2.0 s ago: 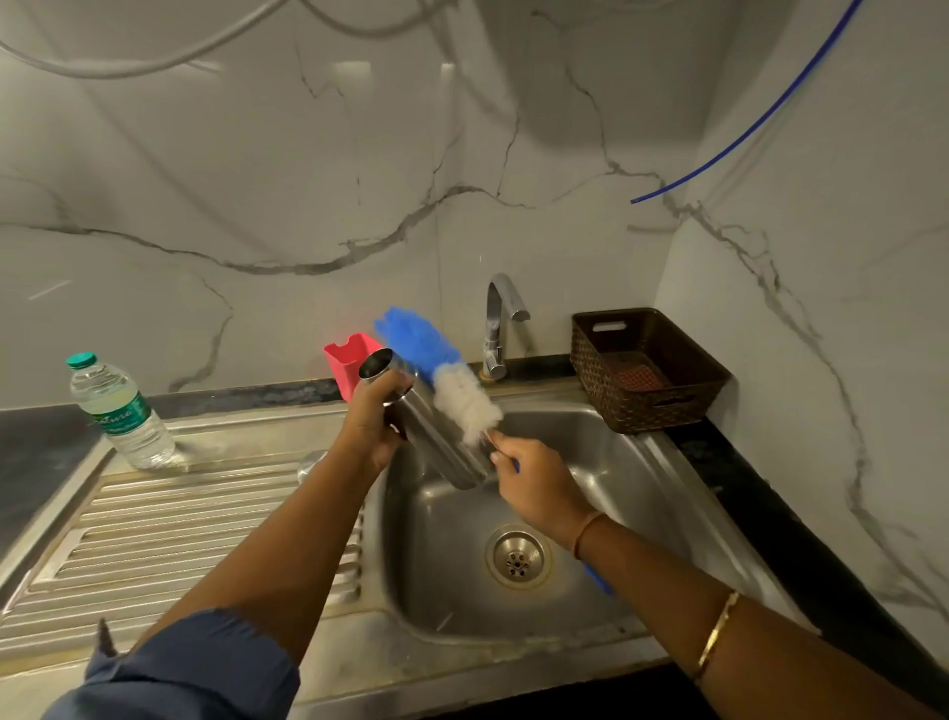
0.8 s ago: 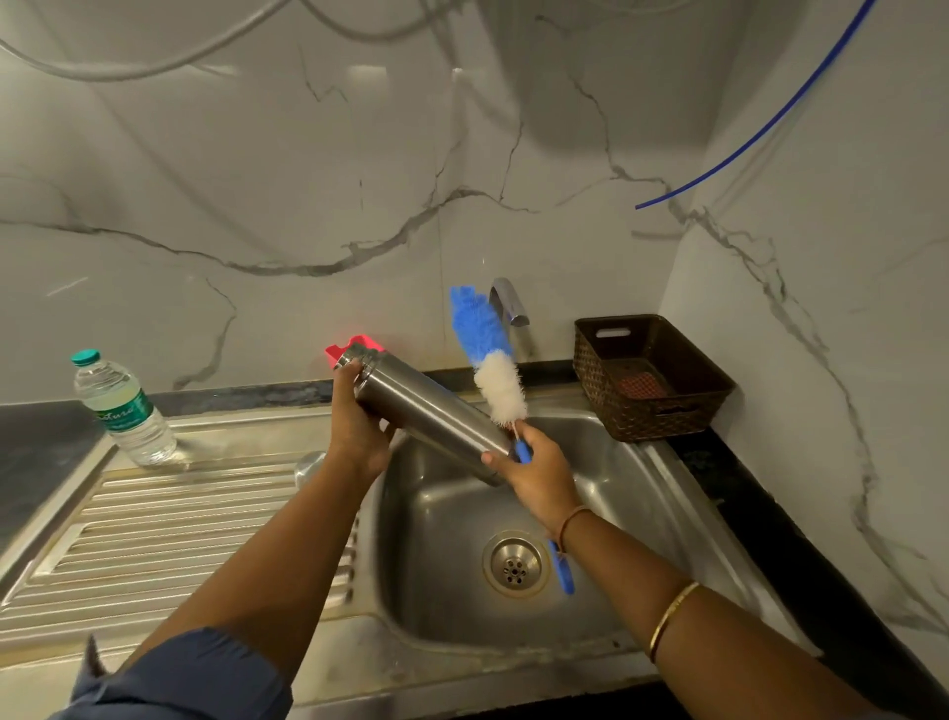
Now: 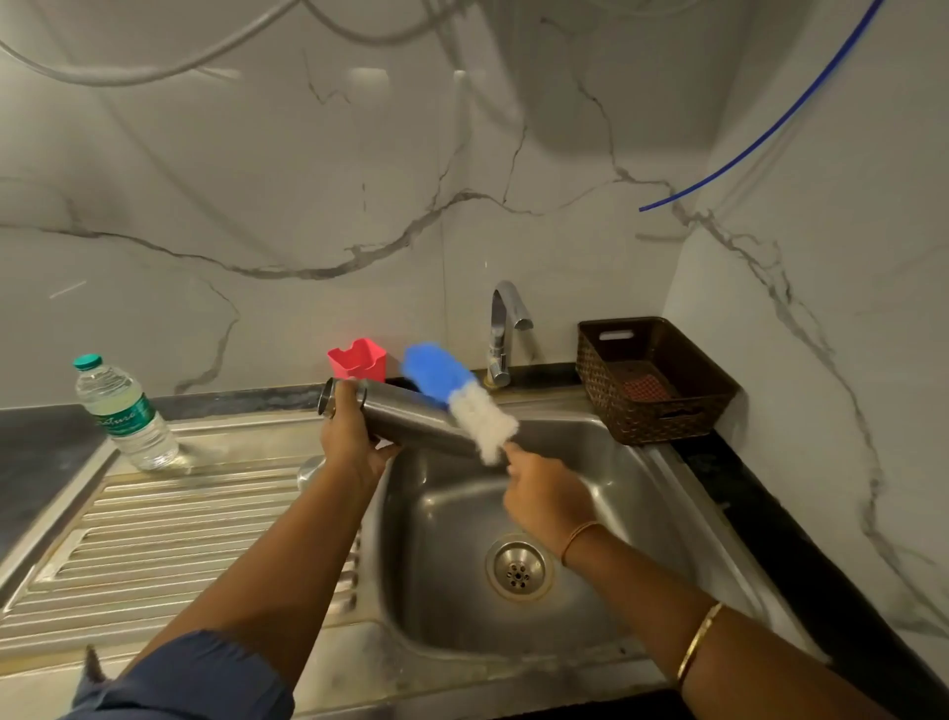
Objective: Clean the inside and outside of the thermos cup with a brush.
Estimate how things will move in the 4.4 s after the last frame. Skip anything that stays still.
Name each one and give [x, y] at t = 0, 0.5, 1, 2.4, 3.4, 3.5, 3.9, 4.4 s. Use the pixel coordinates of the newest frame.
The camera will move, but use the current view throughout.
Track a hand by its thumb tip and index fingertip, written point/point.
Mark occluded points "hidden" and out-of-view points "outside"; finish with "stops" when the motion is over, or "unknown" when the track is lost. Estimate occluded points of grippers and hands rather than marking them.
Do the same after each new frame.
stainless steel thermos body: [411, 417] [414, 434] [412, 439] [441, 428] [465, 452] [476, 464] [521, 485] [487, 484]
blue and white bottle brush: [482, 420] [447, 402] [440, 407] [483, 391] [554, 428] [564, 432] [606, 407] [566, 425]
left hand: [360, 380]/[363, 397] [387, 352]/[378, 381] [376, 372]/[375, 393] [428, 381]/[428, 354] [391, 429]/[405, 439] [402, 442]/[420, 454] [484, 509]/[441, 476] [518, 486]/[483, 441]
right hand: [515, 477]/[499, 432] [477, 451]/[468, 426] [478, 447]/[470, 420] [528, 417]/[511, 418] [540, 440]/[549, 464] [542, 440]/[549, 462] [548, 444]/[579, 443] [580, 472]/[567, 469]

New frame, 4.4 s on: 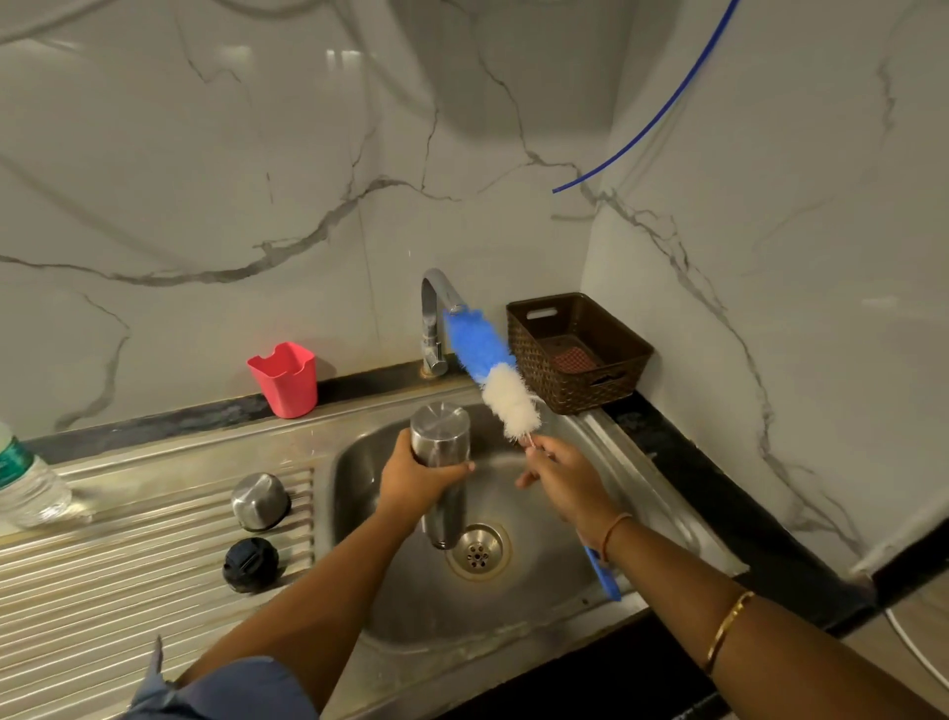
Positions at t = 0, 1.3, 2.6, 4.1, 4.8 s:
stainless steel thermos body: [442, 472] [408, 458] [418, 448] [303, 485] [66, 568]
blue and white bottle brush: [512, 402] [490, 426] [530, 417] [360, 388] [68, 452]
left hand: [472, 469]/[432, 430] [441, 436]/[391, 405] [376, 433]/[390, 457] [336, 488]/[292, 458] [34, 540]/[123, 555]
right hand: [530, 445]/[517, 444] [540, 462]/[521, 439] [508, 442]/[512, 459] [346, 458]/[369, 442] [29, 596]/[88, 512]

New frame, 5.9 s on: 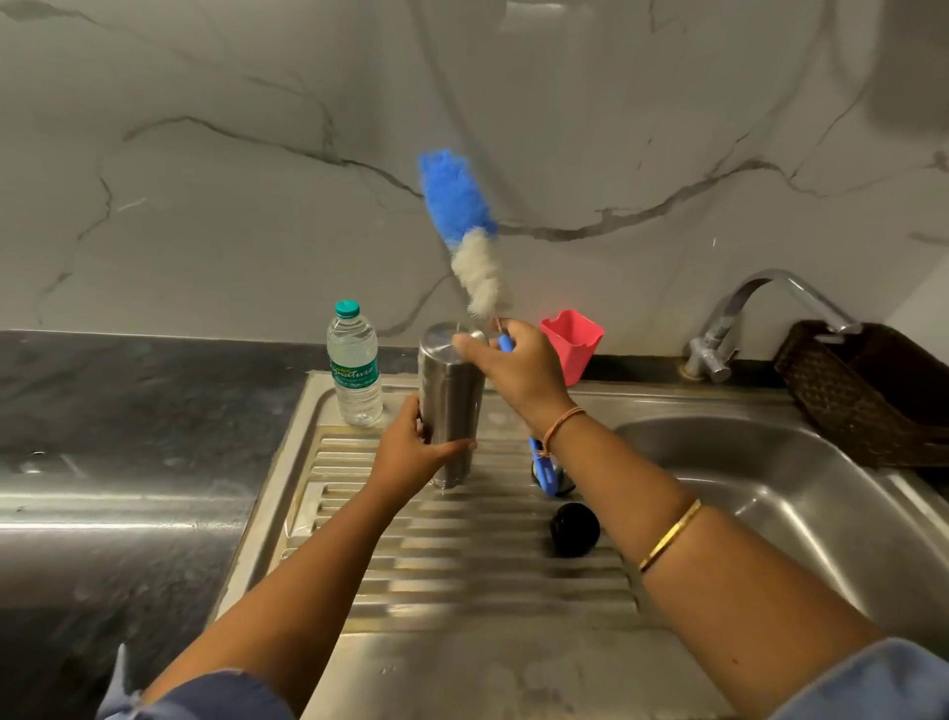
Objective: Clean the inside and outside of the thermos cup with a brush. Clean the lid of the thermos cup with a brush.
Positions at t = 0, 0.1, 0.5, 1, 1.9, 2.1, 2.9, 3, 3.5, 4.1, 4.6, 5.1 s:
blue and white bottle brush: [477, 273] [497, 273] [614, 283] [675, 304] [709, 262] [729, 236] [721, 333] [725, 348] [815, 426] [915, 443] [916, 469] [869, 474]
black thermos stopper: [574, 530] [574, 530] [574, 530] [574, 530] [570, 512] [569, 503] [556, 516] [558, 518] [680, 416] [780, 418] [787, 393] [774, 400]
left hand: [474, 441]/[443, 396] [475, 441]/[443, 397] [473, 468]/[401, 385] [532, 491]/[529, 462] [598, 522]/[567, 485] [601, 512]/[567, 477] [582, 526]/[545, 489] [580, 524]/[548, 499] [681, 411]/[672, 412] [775, 383]/[797, 385] [786, 360]/[803, 380] [752, 376]/[768, 393]
right hand: [456, 335]/[477, 348] [492, 334]/[500, 356] [634, 348]/[631, 332] [732, 297]/[715, 294] [785, 231]/[771, 234] [807, 254]/[797, 251] [771, 374]/[762, 371] [771, 378]/[758, 375] [875, 489]/[846, 463] outside/[943, 473] outside/[940, 526] [922, 532]/[882, 505]

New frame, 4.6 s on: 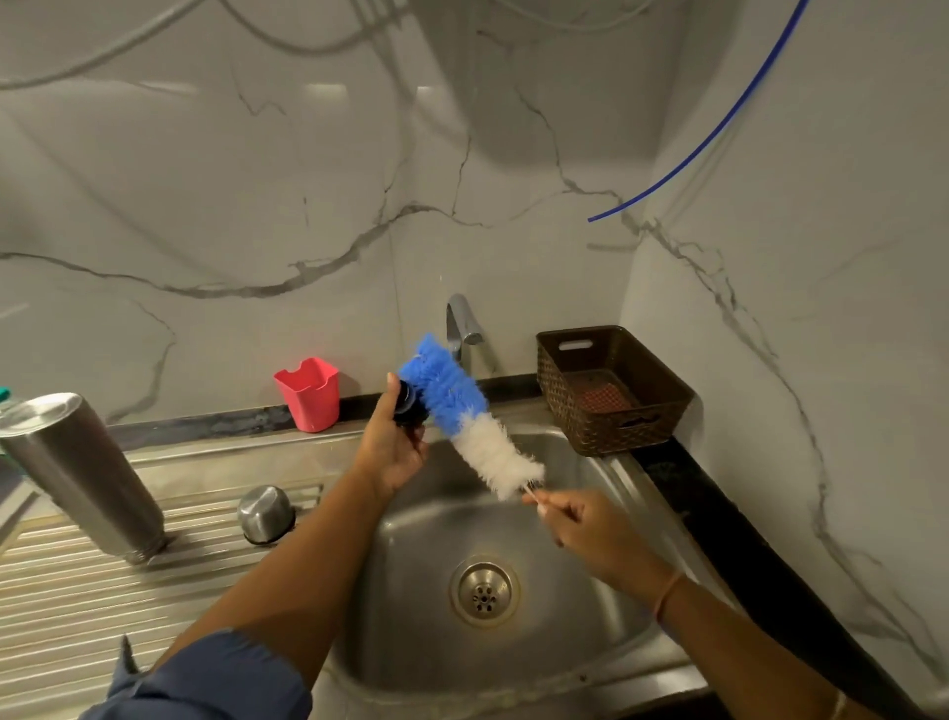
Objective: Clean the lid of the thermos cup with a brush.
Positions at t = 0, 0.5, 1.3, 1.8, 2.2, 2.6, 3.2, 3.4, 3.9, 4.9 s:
blue and white bottle brush: [497, 456] [470, 468] [486, 476] [473, 472] [479, 485] [474, 488] [479, 425] [457, 464] [462, 472] [468, 487]
black thermos stopper: [409, 405] [414, 413] [420, 425] [421, 448] [425, 447] [415, 434] [446, 437] [408, 435] [402, 420] [412, 430]
left hand: [398, 376]/[428, 391] [394, 395]/[426, 407] [425, 397]/[435, 412] [433, 433]/[439, 446] [443, 436]/[442, 451] [425, 416]/[431, 428] [454, 431]/[458, 440] [413, 414]/[430, 430] [406, 404]/[419, 420] [421, 417]/[426, 425]
right hand: [542, 501]/[519, 506] [505, 515]/[490, 495] [511, 522]/[495, 503] [499, 513]/[484, 500] [503, 527]/[492, 499] [496, 535]/[486, 492] [507, 461]/[499, 442] [484, 506]/[474, 479] [483, 517]/[473, 488] [486, 531]/[479, 489]

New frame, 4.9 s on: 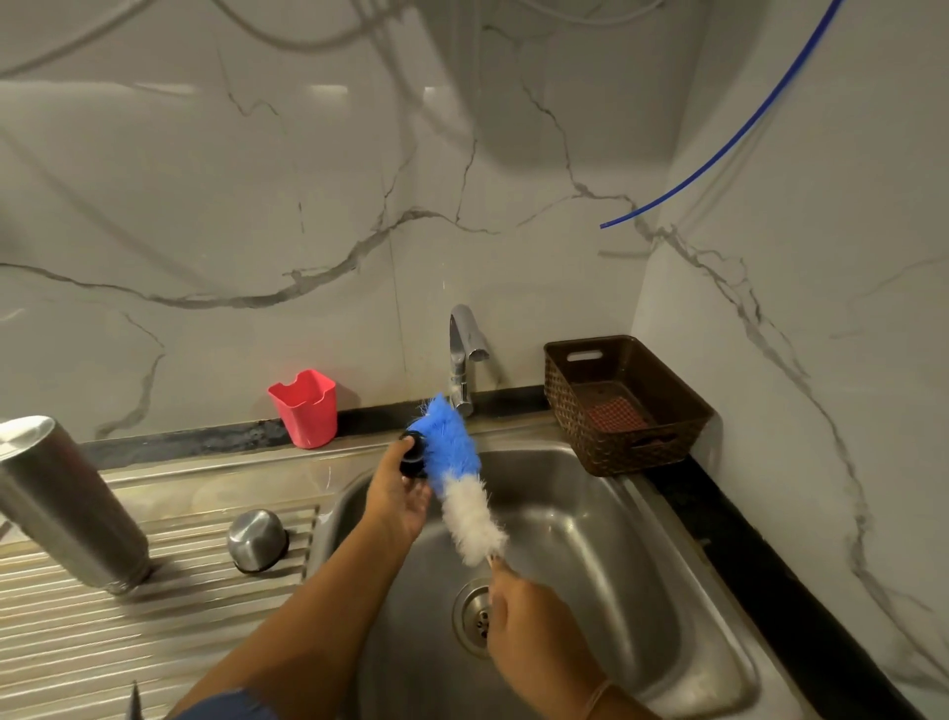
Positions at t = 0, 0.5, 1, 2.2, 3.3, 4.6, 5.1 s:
blue and white bottle brush: [473, 520] [478, 505] [465, 517] [480, 477] [483, 474] [476, 488] [475, 479]
black thermos stopper: [412, 454] [420, 456] [400, 466] [422, 452] [422, 465] [412, 459] [424, 478]
left hand: [422, 439]/[428, 447] [432, 441]/[445, 460] [407, 440]/[436, 460] [419, 433]/[443, 442] [411, 447]/[438, 460] [407, 428]/[424, 435] [426, 451]/[441, 449]
right hand: [492, 570]/[484, 521] [497, 555]/[487, 518] [494, 594]/[489, 520] [508, 528]/[496, 491] [515, 522]/[501, 507] [507, 534]/[495, 511] [505, 521]/[492, 501]

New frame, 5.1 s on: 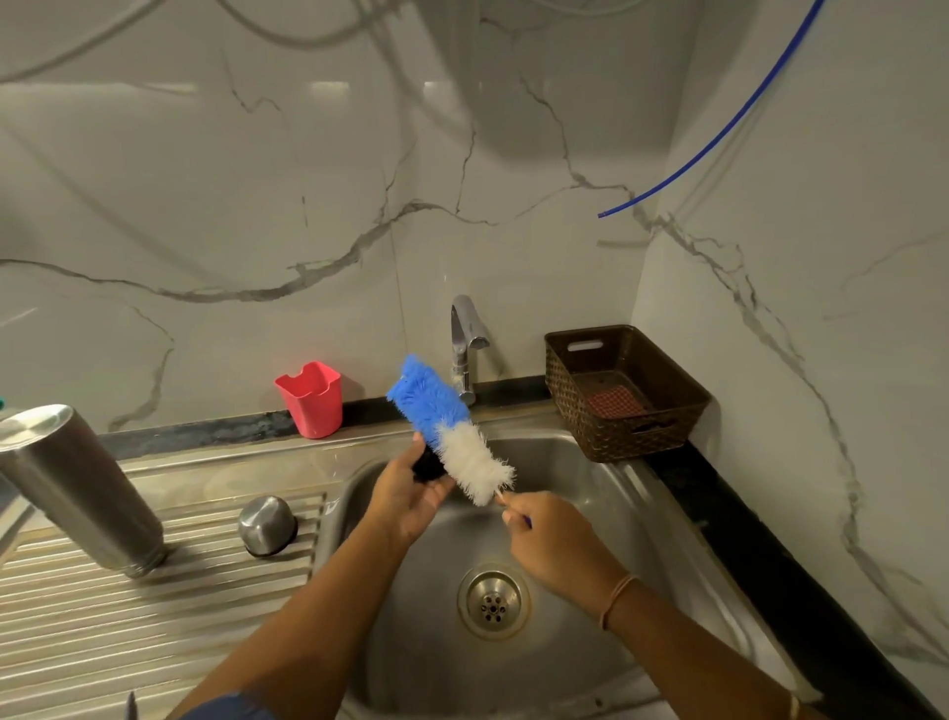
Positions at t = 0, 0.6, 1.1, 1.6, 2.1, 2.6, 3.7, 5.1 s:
blue and white bottle brush: [476, 462] [512, 468] [520, 513] [439, 523] [404, 525] [398, 460] [301, 294] [440, 477]
black thermos stopper: [427, 463] [438, 477] [407, 541] [188, 594] [171, 591] stops
stainless steel thermos lid: [267, 526] [267, 526] [267, 526] [267, 526] [267, 526] [267, 526] [272, 519] [326, 444]
left hand: [428, 437]/[443, 435] [463, 498]/[432, 455] [426, 560]/[403, 507] [213, 608]/[176, 576] [190, 617]/[152, 568] [263, 545]/[266, 496] [276, 510]/[282, 487] [317, 423]/[336, 422]
right hand: [505, 501]/[493, 483] [544, 514]/[531, 490] [549, 556]/[538, 552] [466, 580]/[461, 587] [426, 586]/[423, 593] [431, 516]/[430, 495] [335, 249]/[340, 256] [497, 522]/[488, 491]

